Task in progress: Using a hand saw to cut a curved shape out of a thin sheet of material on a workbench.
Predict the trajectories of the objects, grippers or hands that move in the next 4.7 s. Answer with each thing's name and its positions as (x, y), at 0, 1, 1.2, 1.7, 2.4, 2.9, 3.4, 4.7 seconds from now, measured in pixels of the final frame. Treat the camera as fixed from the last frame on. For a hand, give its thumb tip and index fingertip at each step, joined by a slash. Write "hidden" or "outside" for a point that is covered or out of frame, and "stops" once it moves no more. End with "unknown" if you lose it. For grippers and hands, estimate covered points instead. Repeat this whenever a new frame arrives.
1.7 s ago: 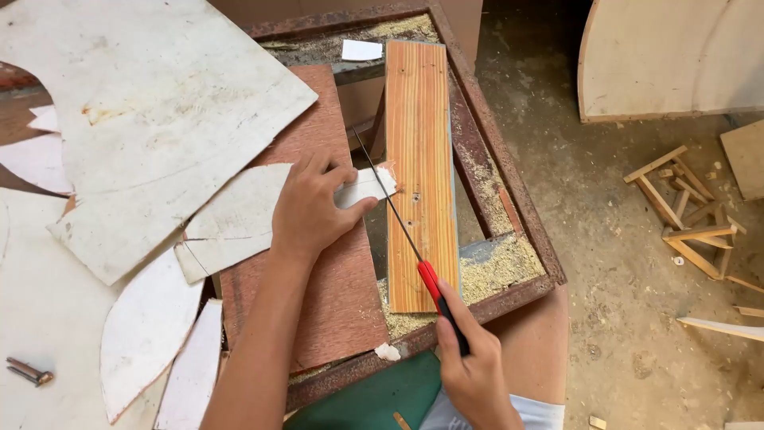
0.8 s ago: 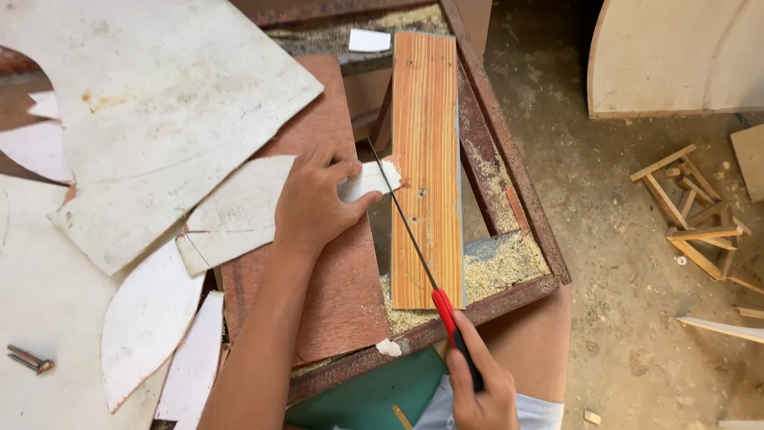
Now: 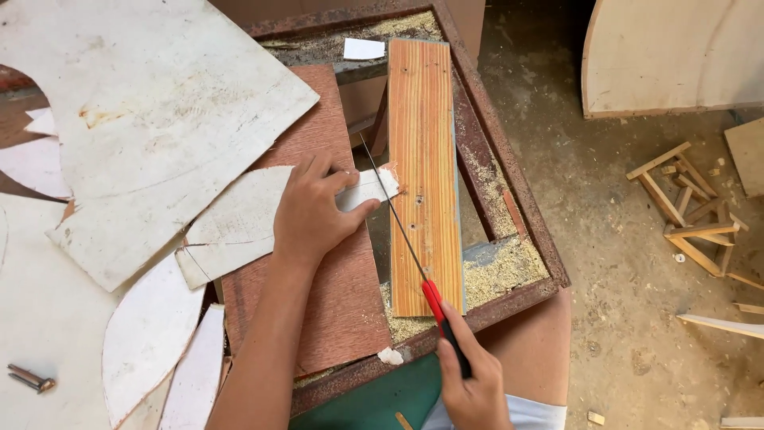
red and black handled hand saw: (425, 279) (435, 291) (442, 309) (443, 306) (413, 235) (410, 237) (401, 229) (424, 280)
right hand: (443, 345)/(447, 305) (458, 353)/(459, 317) (466, 370)/(468, 334) (469, 369)/(465, 331) (430, 282)/(416, 291) (425, 279)/(427, 306) (412, 267)/(413, 294) (441, 330)/(437, 351)

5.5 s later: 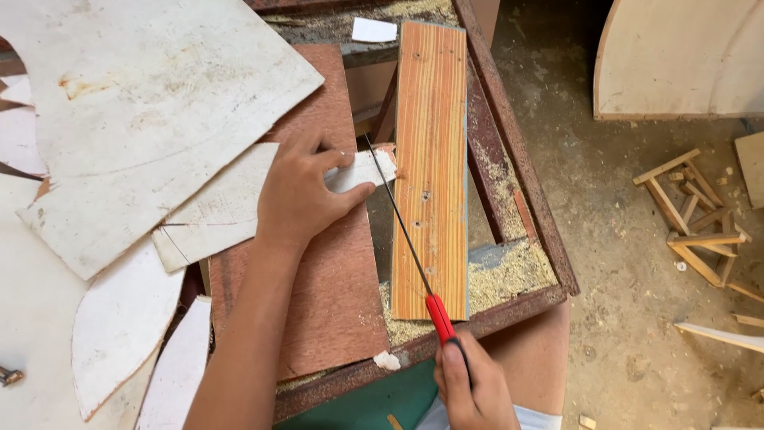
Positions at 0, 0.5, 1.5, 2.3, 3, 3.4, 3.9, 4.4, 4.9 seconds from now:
red and black handled hand saw: (430, 293) (419, 271) (414, 262) (415, 262) (427, 273) (410, 239) (409, 242) (408, 242) (411, 250)
right hand: (449, 343)/(443, 372) (430, 322)/(435, 350) (429, 312)/(431, 340) (428, 310)/(432, 342) (443, 325)/(451, 359) (422, 284)/(429, 316) (421, 287)/(426, 319) (418, 287)/(425, 317) (424, 295)/(429, 329)

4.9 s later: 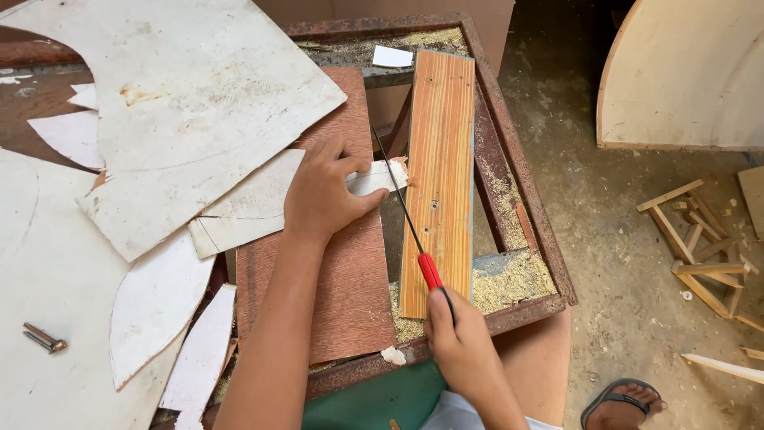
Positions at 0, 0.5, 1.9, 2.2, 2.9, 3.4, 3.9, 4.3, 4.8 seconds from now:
red and black handled hand saw: (421, 252) (425, 257) (449, 307) (458, 286) (449, 281) (440, 270) (437, 265) (428, 250) (425, 250)
left hand: (386, 194)/(363, 179) (386, 190)/(362, 175) (387, 187)/(365, 173) (384, 177)/(363, 167) (384, 178)/(365, 168) (384, 182)/(364, 172) (385, 182)/(363, 171) (384, 183)/(365, 173) (392, 186)/(366, 171)
right hand: (432, 294)/(436, 326) (435, 299)/(440, 330) (471, 356)/(465, 390) (479, 331)/(471, 358) (468, 340)/(471, 300) (454, 326)/(455, 284) (449, 321)/(449, 278) (437, 303)/(437, 262) (432, 304)/(435, 260)

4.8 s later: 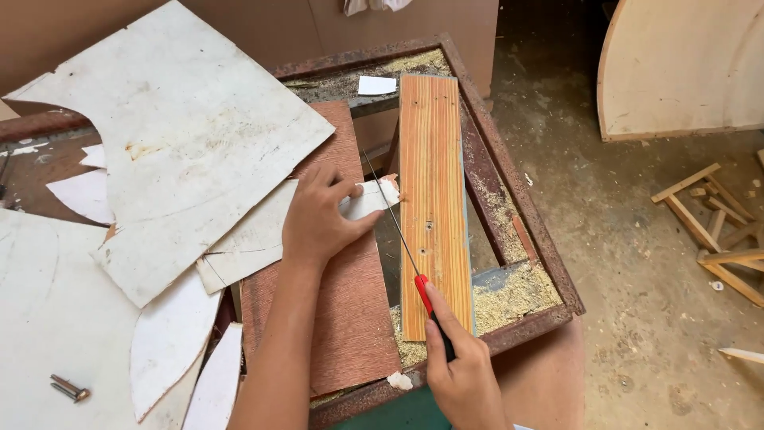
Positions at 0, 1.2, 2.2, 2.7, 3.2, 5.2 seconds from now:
red and black handled hand saw: (418, 275) (429, 292) (430, 290) (429, 289) (414, 272) (407, 234)
left hand: (381, 213)/(354, 202) (381, 214)/(355, 201) (384, 217)/(355, 206) (384, 216)/(357, 206) (384, 217)/(357, 207) (312, 412)/(295, 378)
right hand: (428, 329)/(428, 284) (446, 343)/(444, 302) (448, 346)/(450, 306) (448, 346)/(448, 304) (431, 327)/(431, 282) (426, 287)/(421, 244)

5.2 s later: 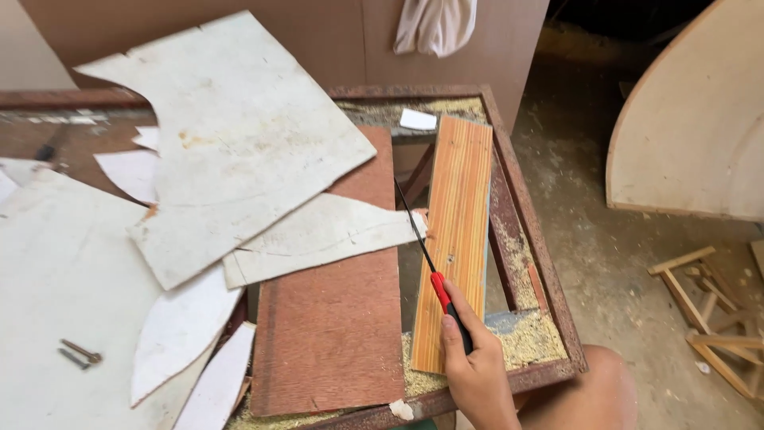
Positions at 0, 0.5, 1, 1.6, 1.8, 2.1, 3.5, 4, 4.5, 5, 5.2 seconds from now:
red and black handled hand saw: (434, 272) (437, 280) (435, 287) (441, 292) (437, 289) (472, 311) (477, 371) (466, 352) (451, 314) (450, 325) (463, 351)
narrow curved white plywood piece with pencil lines: (319, 234) (319, 234) (319, 234) (322, 258) stops
right hand: (446, 327)/(445, 284) (453, 323)/(451, 293) (448, 336)/(446, 291) (452, 342)/(451, 297) (442, 340)/(445, 293) (490, 365)/(485, 324) outside/(495, 393) (486, 418)/(481, 363) (469, 378)/(466, 326) (467, 384)/(465, 332) (485, 425)/(483, 371)

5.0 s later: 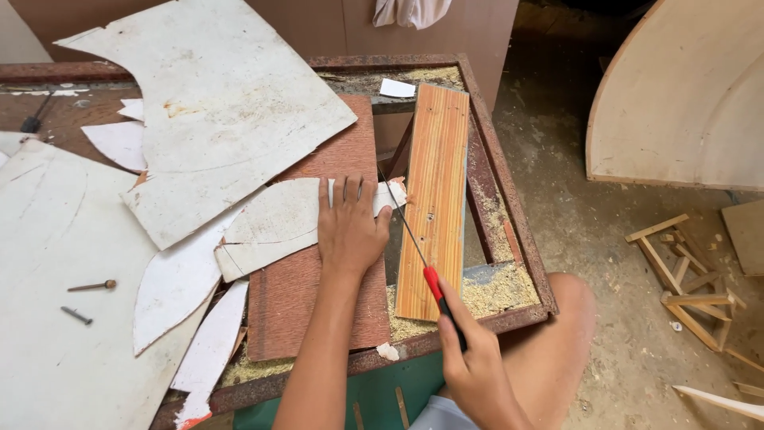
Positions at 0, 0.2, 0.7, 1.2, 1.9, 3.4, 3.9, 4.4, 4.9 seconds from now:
red and black handled hand saw: (426, 266) (439, 289) (427, 257) (435, 276) (430, 262) (445, 288) (418, 242) (408, 221) (411, 213)
right hand: (442, 316)/(440, 272) (459, 351)/(457, 305) (444, 307)/(441, 266) (453, 328)/(447, 285) (447, 315)/(444, 275) (467, 347)/(459, 302) (429, 283)/(423, 246) (424, 248)/(416, 221) (422, 231)/(413, 206)

